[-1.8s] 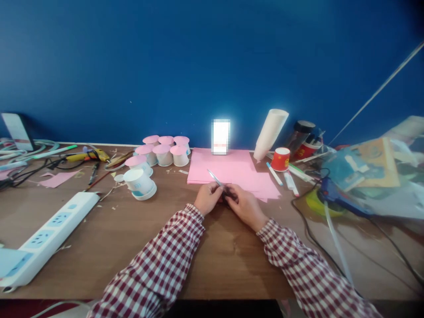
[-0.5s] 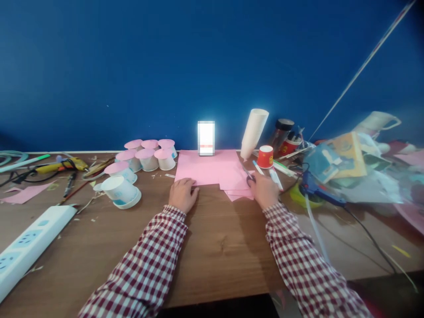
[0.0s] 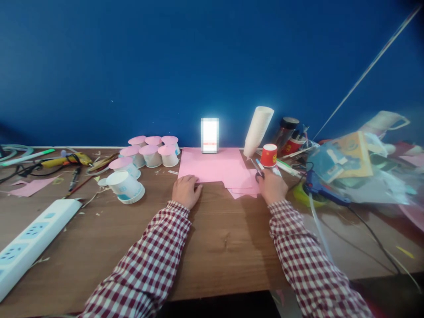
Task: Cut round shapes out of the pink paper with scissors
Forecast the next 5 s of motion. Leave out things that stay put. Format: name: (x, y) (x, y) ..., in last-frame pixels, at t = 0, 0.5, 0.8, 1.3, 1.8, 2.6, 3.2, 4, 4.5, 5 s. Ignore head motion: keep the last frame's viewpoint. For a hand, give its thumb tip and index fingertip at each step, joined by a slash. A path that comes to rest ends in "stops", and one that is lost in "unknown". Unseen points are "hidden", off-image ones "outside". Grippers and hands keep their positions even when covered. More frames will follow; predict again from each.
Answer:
black-handled scissors: (258, 171) (258, 173) (263, 176) (261, 178) stops
bunch of small pink paper sheets: (240, 183) (240, 183) (240, 183) (238, 186) (238, 186) (234, 188) (231, 189) (228, 191) (225, 193) (223, 195)
left hand: (200, 185)/(199, 180) (200, 185)/(199, 180) (200, 185)/(200, 180) (201, 185)/(200, 180) (202, 186)/(201, 180) (213, 191)/(215, 184) (213, 191)/(216, 185) (212, 190)/(210, 191) (209, 189)/(207, 190) (208, 189)/(205, 191)
right hand: (259, 176)/(262, 173) (260, 177)/(262, 176) (265, 180)/(266, 180) (261, 179)/(265, 180) (261, 180)/(264, 181) (258, 179)/(260, 178) (246, 180)/(248, 183) (240, 183)/(242, 184) (243, 178)/(238, 176) (237, 180)/(233, 179)

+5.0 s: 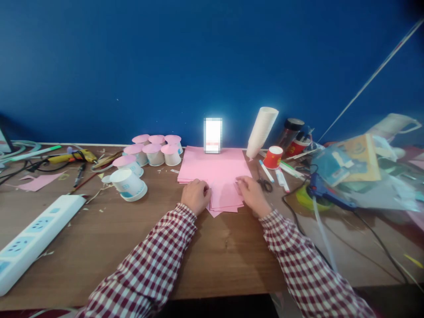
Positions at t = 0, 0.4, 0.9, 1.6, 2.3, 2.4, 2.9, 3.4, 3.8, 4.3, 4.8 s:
bunch of small pink paper sheets: (225, 195) (223, 197) (223, 198) (221, 197) (220, 198) (221, 198) (221, 199) (221, 201) (224, 206) (223, 210) (223, 216)
left hand: (209, 189)/(207, 191) (208, 190)/(212, 186) (208, 186)/(206, 182) (207, 184)/(212, 175) (203, 184)/(202, 187) (203, 185)/(204, 187) (203, 185)/(210, 181) (201, 186)/(202, 185) (204, 189)/(213, 186) (206, 191)/(212, 190) (216, 196)/(214, 190)
right hand: (239, 181)/(235, 180) (236, 182)/(232, 181) (235, 184)/(231, 181) (234, 184)/(228, 181) (239, 184)/(238, 183) (240, 185)/(239, 186) (236, 186)/(232, 187) (234, 185)/(230, 183) (235, 186)/(229, 186) (226, 190)/(221, 184) (226, 193)/(226, 190)

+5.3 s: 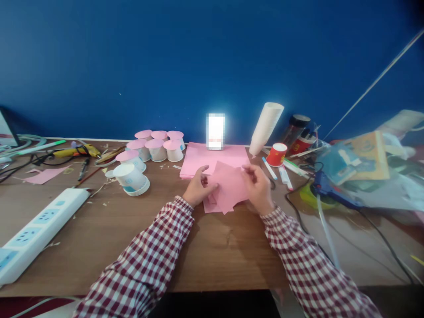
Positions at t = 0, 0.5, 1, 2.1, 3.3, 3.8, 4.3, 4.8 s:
bunch of small pink paper sheets: (227, 187) (223, 195) (233, 178) (225, 179) (224, 183) (224, 179) (224, 178) (223, 175)
left hand: (217, 185)/(209, 166) (210, 192)/(215, 168) (219, 186)/(215, 165) (216, 181)/(214, 167) (217, 181)/(217, 177) (211, 175)/(214, 178) (209, 174)/(213, 176) (210, 175)/(210, 171)
right hand: (244, 173)/(242, 167) (231, 182)/(232, 170) (241, 177)/(251, 160) (231, 182)/(233, 171) (235, 177)/(236, 180) (234, 178)/(239, 167) (235, 178)/(240, 168) (231, 179)/(233, 179)

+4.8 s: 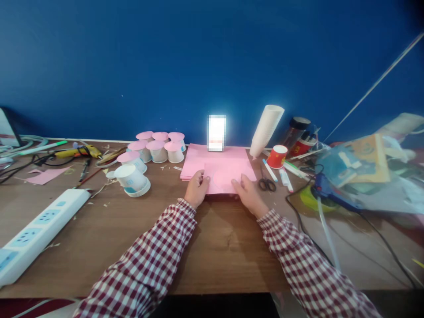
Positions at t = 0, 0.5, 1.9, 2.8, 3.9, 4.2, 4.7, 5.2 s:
right hand: (232, 180)/(234, 181) (236, 178)/(242, 183) (239, 178)/(237, 178) stops

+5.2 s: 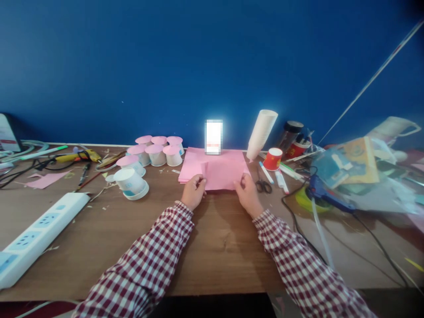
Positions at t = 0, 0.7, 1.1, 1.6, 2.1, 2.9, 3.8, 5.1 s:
black-handled scissors: (262, 183) (262, 183) (262, 183) (262, 183) (262, 183) (262, 183) hidden (254, 175)
bunch of small pink paper sheets: (222, 174) (223, 180) (223, 183) (223, 181) (220, 179) (220, 182) (263, 168) (238, 166)
single pink paper sheet: hidden hidden hidden hidden hidden hidden (207, 171) (217, 173)
left hand: (208, 180)/(207, 181) (210, 186)/(210, 181) (212, 187)/(212, 183) (211, 186)/(211, 186) (207, 182)/(209, 183) (207, 181)/(206, 180) (199, 175)/(196, 175) (204, 176)/(200, 176)
right hand: (235, 181)/(235, 177) (231, 184)/(234, 177) (231, 184)/(233, 179) (231, 185)/(232, 181) (232, 181)/(233, 177) (233, 179)/(236, 177) (271, 169)/(272, 169) (251, 175)/(251, 170)

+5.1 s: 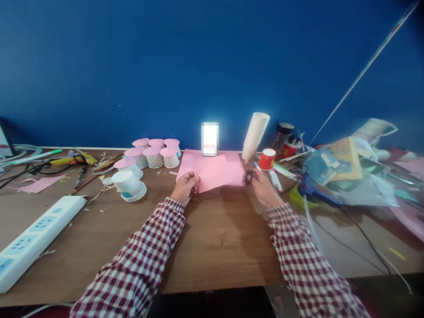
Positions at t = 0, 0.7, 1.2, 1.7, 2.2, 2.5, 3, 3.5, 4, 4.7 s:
black-handled scissors: (249, 174) (241, 174) (241, 178) (237, 179) (238, 172) (228, 174) (219, 180) stops
single pink paper sheet: (213, 173) (216, 184) (219, 178) (212, 180) (210, 170) (204, 168) (201, 167) stops
left hand: (201, 176)/(197, 176) (206, 183)/(201, 179) (210, 180)/(207, 187) (219, 187)/(214, 176) (209, 170)/(204, 168) (207, 170)/(203, 169) stops
right hand: (246, 175)/(246, 170) (232, 182)/(234, 172) (233, 177)/(237, 174) (228, 178)/(233, 173) (231, 172)/(237, 164) (219, 179)/(222, 171) (213, 185)/(213, 180) (212, 186)/(212, 182) stops

